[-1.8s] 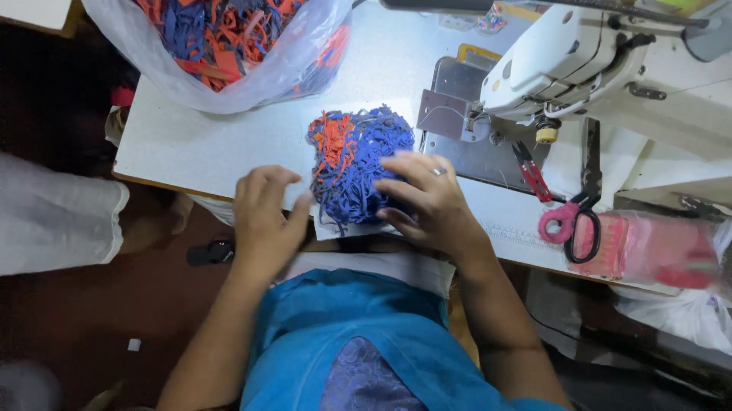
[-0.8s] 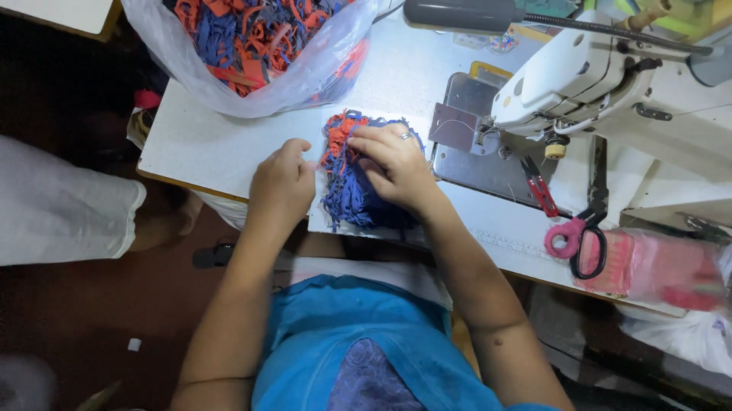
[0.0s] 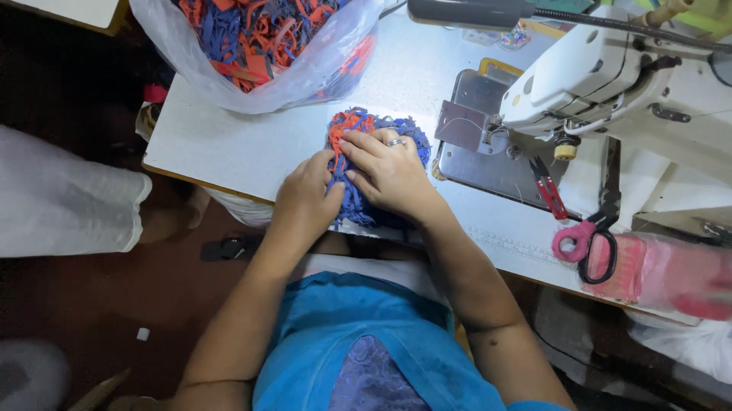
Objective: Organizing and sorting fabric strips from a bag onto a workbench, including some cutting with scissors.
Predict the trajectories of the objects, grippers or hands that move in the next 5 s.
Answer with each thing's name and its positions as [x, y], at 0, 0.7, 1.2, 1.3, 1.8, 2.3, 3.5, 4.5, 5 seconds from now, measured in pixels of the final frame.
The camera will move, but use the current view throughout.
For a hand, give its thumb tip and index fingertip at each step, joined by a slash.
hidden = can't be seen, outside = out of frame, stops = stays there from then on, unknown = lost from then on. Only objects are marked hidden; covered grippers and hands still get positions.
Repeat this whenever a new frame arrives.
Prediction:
left hand: [340, 183]/[332, 154] [335, 209]/[336, 170] [346, 138]/[344, 111] [357, 129]/[356, 104] [388, 164]/[392, 134] [398, 179]/[395, 145] [336, 101]/[337, 95] [385, 235]/[386, 183] [382, 245]/[381, 206]
right hand: [348, 172]/[340, 146] [358, 164]/[348, 147] [422, 136]/[422, 121] [422, 138]/[423, 122] [432, 141]/[425, 121] [425, 130]/[421, 116] [414, 117]/[414, 107] [393, 137]/[401, 132] [386, 164]/[396, 157]

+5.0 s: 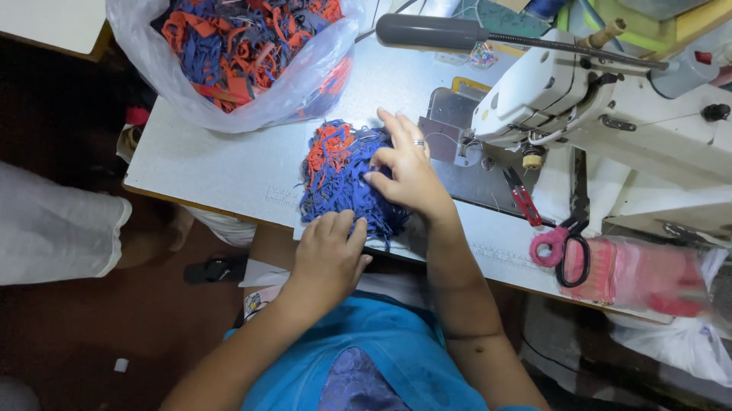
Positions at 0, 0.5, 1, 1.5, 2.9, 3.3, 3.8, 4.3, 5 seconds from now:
left hand: [366, 258]/[364, 220] [367, 238]/[364, 198] [362, 205]/[365, 179] [381, 202]/[387, 165] [374, 213]/[379, 214] [404, 282]/[411, 256] [298, 200]/[298, 145] [285, 159]/[317, 124] [286, 149]/[315, 119]
right hand: [367, 179]/[376, 172] [386, 155]/[389, 140] [407, 190]/[413, 184] [399, 193]/[407, 196] [423, 230]/[419, 222] [404, 213]/[394, 198] [458, 180]/[431, 135] [450, 178]/[425, 130] [461, 151]/[422, 106]

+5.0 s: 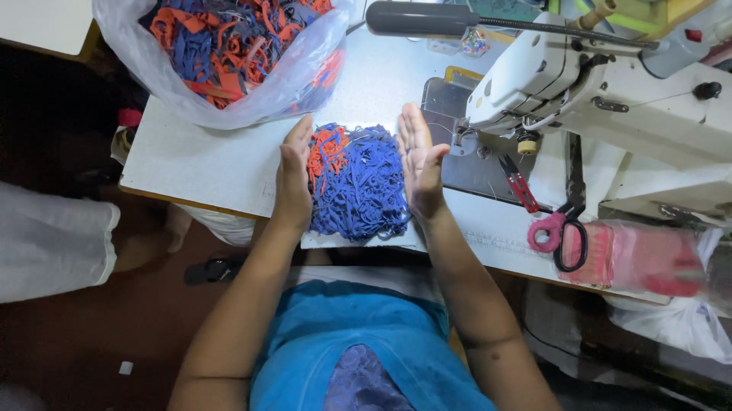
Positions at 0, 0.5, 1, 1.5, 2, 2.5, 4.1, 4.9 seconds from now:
left hand: [279, 148]/[308, 118] [339, 145]/[344, 122] [361, 142]/[360, 128] [356, 139]/[353, 125] [370, 173]/[371, 156] [284, 157]/[303, 124] [269, 159]/[294, 117] [268, 163]/[294, 120]
right hand: [453, 145]/[414, 102] [386, 151]/[377, 128] [389, 135]/[380, 116] [397, 134]/[389, 125] [393, 173]/[396, 161] [357, 183]/[365, 138] outside unknown

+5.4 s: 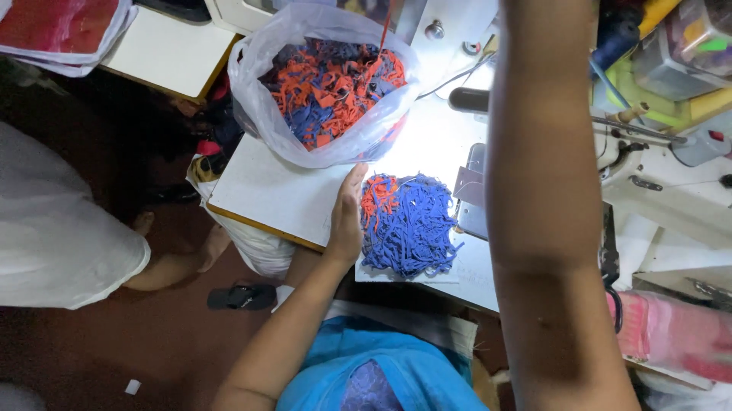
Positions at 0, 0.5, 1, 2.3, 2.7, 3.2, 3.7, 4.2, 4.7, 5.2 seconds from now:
handful of red and navy fabric strips: hidden hidden [428, 218] [401, 208] [404, 212] [397, 219] [397, 222] stops
left hand: [344, 194]/[361, 163] [337, 197]/[358, 163] [337, 204]/[356, 168] [356, 202]/[372, 177] [402, 210]/[402, 196] [369, 209]/[388, 184] [351, 209]/[369, 175] stops

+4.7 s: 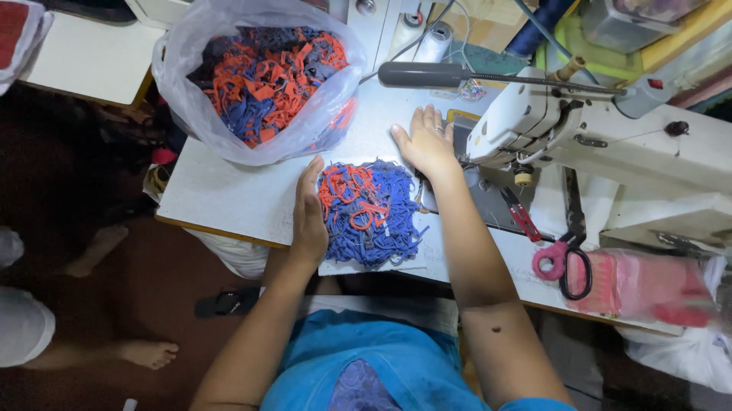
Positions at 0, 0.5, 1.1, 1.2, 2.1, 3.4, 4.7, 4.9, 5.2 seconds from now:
small tuft of dark and red fabric strips: hidden hidden hidden [296, 54] outside [287, 38] [364, 185] [366, 185] [368, 191]
left hand: [303, 197]/[321, 161] [304, 196]/[322, 162] [303, 194]/[315, 159] [302, 195]/[315, 160] [300, 191]/[316, 158] [297, 188]/[311, 159] [293, 193]/[316, 160] [328, 185]/[324, 161] [360, 195]/[351, 186]
right hand: [393, 123]/[417, 111] [368, 124]/[373, 119] [305, 86]/[296, 61] [299, 84]/[279, 44] outside [303, 31]/[293, 30] [364, 183]/[346, 172] [391, 187]/[362, 164] [374, 190]/[369, 178]

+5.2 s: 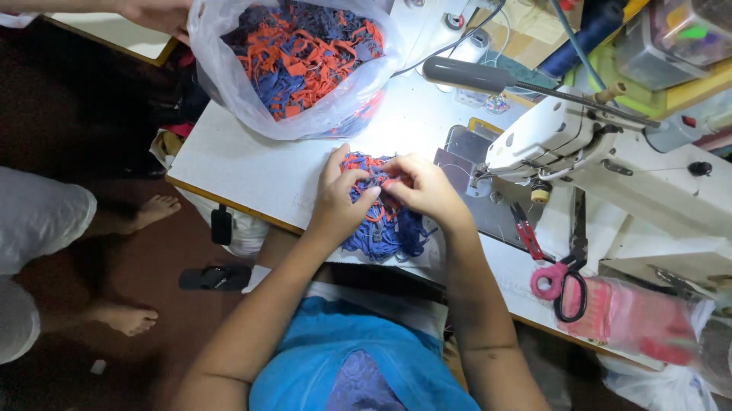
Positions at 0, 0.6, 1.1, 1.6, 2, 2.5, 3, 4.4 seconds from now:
pile of blue and red fabric strips: [383, 207] [378, 207] [379, 201] [380, 203] [382, 194] [382, 194] [388, 195] [388, 191]
clear plastic bag of fabric strips: [297, 59] [297, 59] [297, 59] [297, 59] [300, 45] stops
left hand: [375, 188]/[367, 177] [362, 195]/[361, 185] [391, 203]/[380, 168] [338, 150]/[329, 125] [325, 81]/[321, 60] [333, 93]/[322, 59] [392, 189]/[389, 161] [392, 191]/[389, 163]
right hand: [389, 185]/[385, 173] [408, 176]/[397, 164] [401, 175]/[389, 166] [358, 199]/[363, 163] [351, 200]/[363, 156] [396, 164]/[391, 142] [445, 149]/[435, 139] [427, 185]/[424, 173]

